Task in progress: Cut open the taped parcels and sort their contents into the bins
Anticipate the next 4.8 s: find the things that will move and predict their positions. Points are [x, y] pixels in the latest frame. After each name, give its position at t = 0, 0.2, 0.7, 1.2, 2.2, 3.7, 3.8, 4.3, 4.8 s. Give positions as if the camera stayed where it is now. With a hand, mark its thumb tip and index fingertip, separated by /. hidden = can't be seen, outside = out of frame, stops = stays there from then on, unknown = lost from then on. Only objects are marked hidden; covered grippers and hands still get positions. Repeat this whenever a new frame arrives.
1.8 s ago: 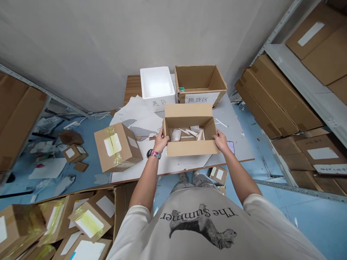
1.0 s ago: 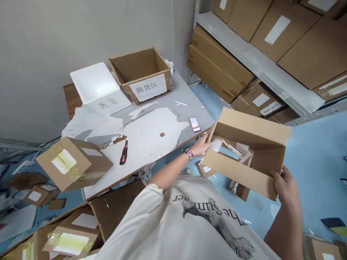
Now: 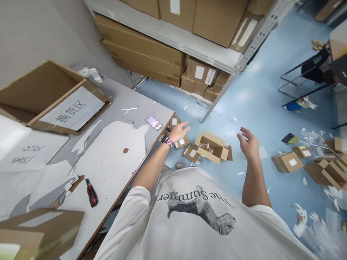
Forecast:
yellow-taped cardboard parcel: [35, 235] [35, 235] [35, 235] [44, 236] [103, 155] [117, 156] [116, 155] [117, 150] [114, 146]
left hand: [189, 128]/[189, 122] [177, 139]/[177, 133] [100, 190]/[102, 182] outside [102, 172]/[96, 166] [91, 177]/[98, 174] [89, 175]/[96, 171] [92, 180]/[98, 176] [96, 177]/[92, 171]
right hand: [238, 134]/[239, 128] [209, 128]/[209, 122] [120, 167]/[116, 163] [65, 227]/[63, 220] [101, 140]/[102, 132] [121, 143]/[123, 140] [118, 144]/[119, 140] [123, 140]/[129, 139] [127, 140]/[128, 137]

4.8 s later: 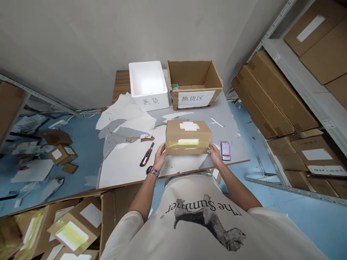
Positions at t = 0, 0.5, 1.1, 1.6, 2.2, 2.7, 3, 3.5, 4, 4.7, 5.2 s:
yellow-taped cardboard parcel: [188, 137] [186, 143] [190, 139] [189, 148] [172, 148] [187, 144] [186, 143] [185, 144] [185, 144] [186, 144] [176, 146]
red and black utility knife: [147, 155] [147, 155] [147, 155] [147, 155] [147, 155] [147, 155] [149, 152] [158, 151] [149, 134] [210, 130] [186, 130]
left hand: [167, 151]/[167, 143] [169, 147]/[167, 143] [181, 147]/[174, 136] [166, 153]/[166, 150] [144, 154]/[154, 151] [162, 152]/[164, 151] [151, 159]/[147, 155] [162, 152]/[156, 153] [150, 136]/[153, 136] [171, 148]/[163, 139] [160, 151]/[152, 143]
right hand: [207, 148]/[206, 144] [201, 147]/[201, 145] [210, 147]/[211, 144] [209, 159]/[207, 152] [197, 154]/[193, 154] [202, 148]/[204, 144] [201, 148]/[203, 143] [197, 143]/[196, 137] [192, 140]/[192, 134] [206, 135]/[206, 135] [188, 136]/[185, 128]

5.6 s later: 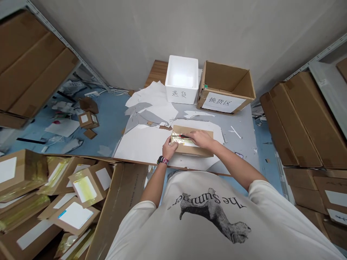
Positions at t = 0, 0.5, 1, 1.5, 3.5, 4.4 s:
red and black utility knife: [185, 136] [187, 136] [212, 143] [227, 149] hidden [218, 150]
left hand: [176, 143]/[174, 136] [176, 145]/[173, 137] [176, 145]/[173, 138] [177, 146]/[175, 138] [182, 139]/[178, 126] [197, 136]/[196, 127]
right hand: [189, 138]/[182, 132] [193, 138]/[183, 134] [218, 144]/[208, 141] [237, 154]/[222, 147] unknown

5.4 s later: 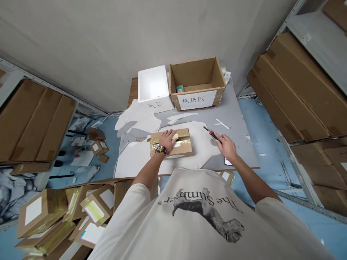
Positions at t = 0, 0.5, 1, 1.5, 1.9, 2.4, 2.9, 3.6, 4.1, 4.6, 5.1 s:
red and black utility knife: [214, 135] [193, 135] [186, 132] [202, 144] [200, 144] [201, 147] [201, 147] [202, 145] [201, 143] [204, 149] [203, 147]
left hand: [177, 138]/[176, 131] [182, 149]/[185, 144] [190, 155]/[186, 143] [191, 157]/[186, 145] [191, 157]/[186, 145] [191, 159]/[186, 146] [190, 158]/[186, 145] [194, 157]/[188, 145] [194, 157]/[189, 145] [195, 161]/[190, 148] [190, 157]/[187, 145]
right hand: [217, 141]/[214, 134] [194, 138]/[192, 133] [186, 138]/[185, 131] [205, 145]/[204, 146] [202, 146]/[202, 148] [202, 149]/[203, 151] [203, 148]/[203, 151] [205, 147]/[204, 148] [204, 146]/[205, 147] [206, 151]/[207, 153] [206, 148]/[205, 150]

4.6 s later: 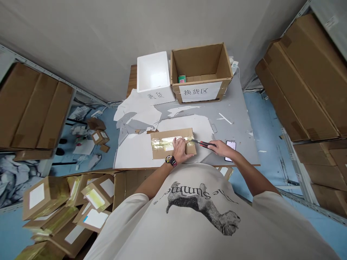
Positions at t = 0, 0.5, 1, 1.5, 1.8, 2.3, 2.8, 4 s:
yellow-taped cardboard parcel: [173, 143] [171, 139] [169, 138] [170, 137] [170, 137] [169, 137] [173, 137] [175, 137]
red and black utility knife: [204, 144] [203, 142] [199, 144] [201, 150] [210, 140] [154, 139] [150, 142] [152, 143]
left hand: [194, 155]/[190, 142] [189, 151]/[187, 139] [187, 142]/[184, 141] [187, 140]/[185, 139] [185, 138]/[186, 137] [148, 139]/[153, 140] [151, 144]/[156, 143] [149, 145]/[152, 148]
right hand: [206, 146]/[207, 149] [206, 143]/[205, 145] [204, 146]/[202, 146] [204, 151]/[203, 153] [210, 143]/[209, 143] [165, 151]/[162, 144] [166, 145]/[170, 138] [166, 145]/[167, 140]

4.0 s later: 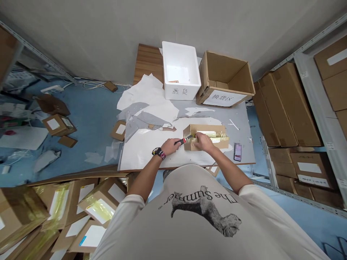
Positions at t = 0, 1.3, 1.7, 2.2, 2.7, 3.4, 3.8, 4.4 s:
red and black utility knife: [182, 142] [185, 144] [185, 143] [185, 142] [185, 143] [187, 151] [172, 147] [184, 143]
left hand: [181, 143]/[181, 147] [183, 146]/[186, 148] [184, 147]/[185, 146] [183, 145]/[184, 144] [184, 145]/[184, 145] [187, 154]/[188, 155] [171, 150]/[171, 147] [184, 147]/[184, 140]
right hand: [195, 144]/[196, 139] [195, 138]/[197, 136] [195, 137]/[196, 136] [196, 139]/[197, 137] [196, 139]/[198, 138] [197, 139]/[197, 136] [195, 138]/[195, 124] [196, 131]/[194, 123]

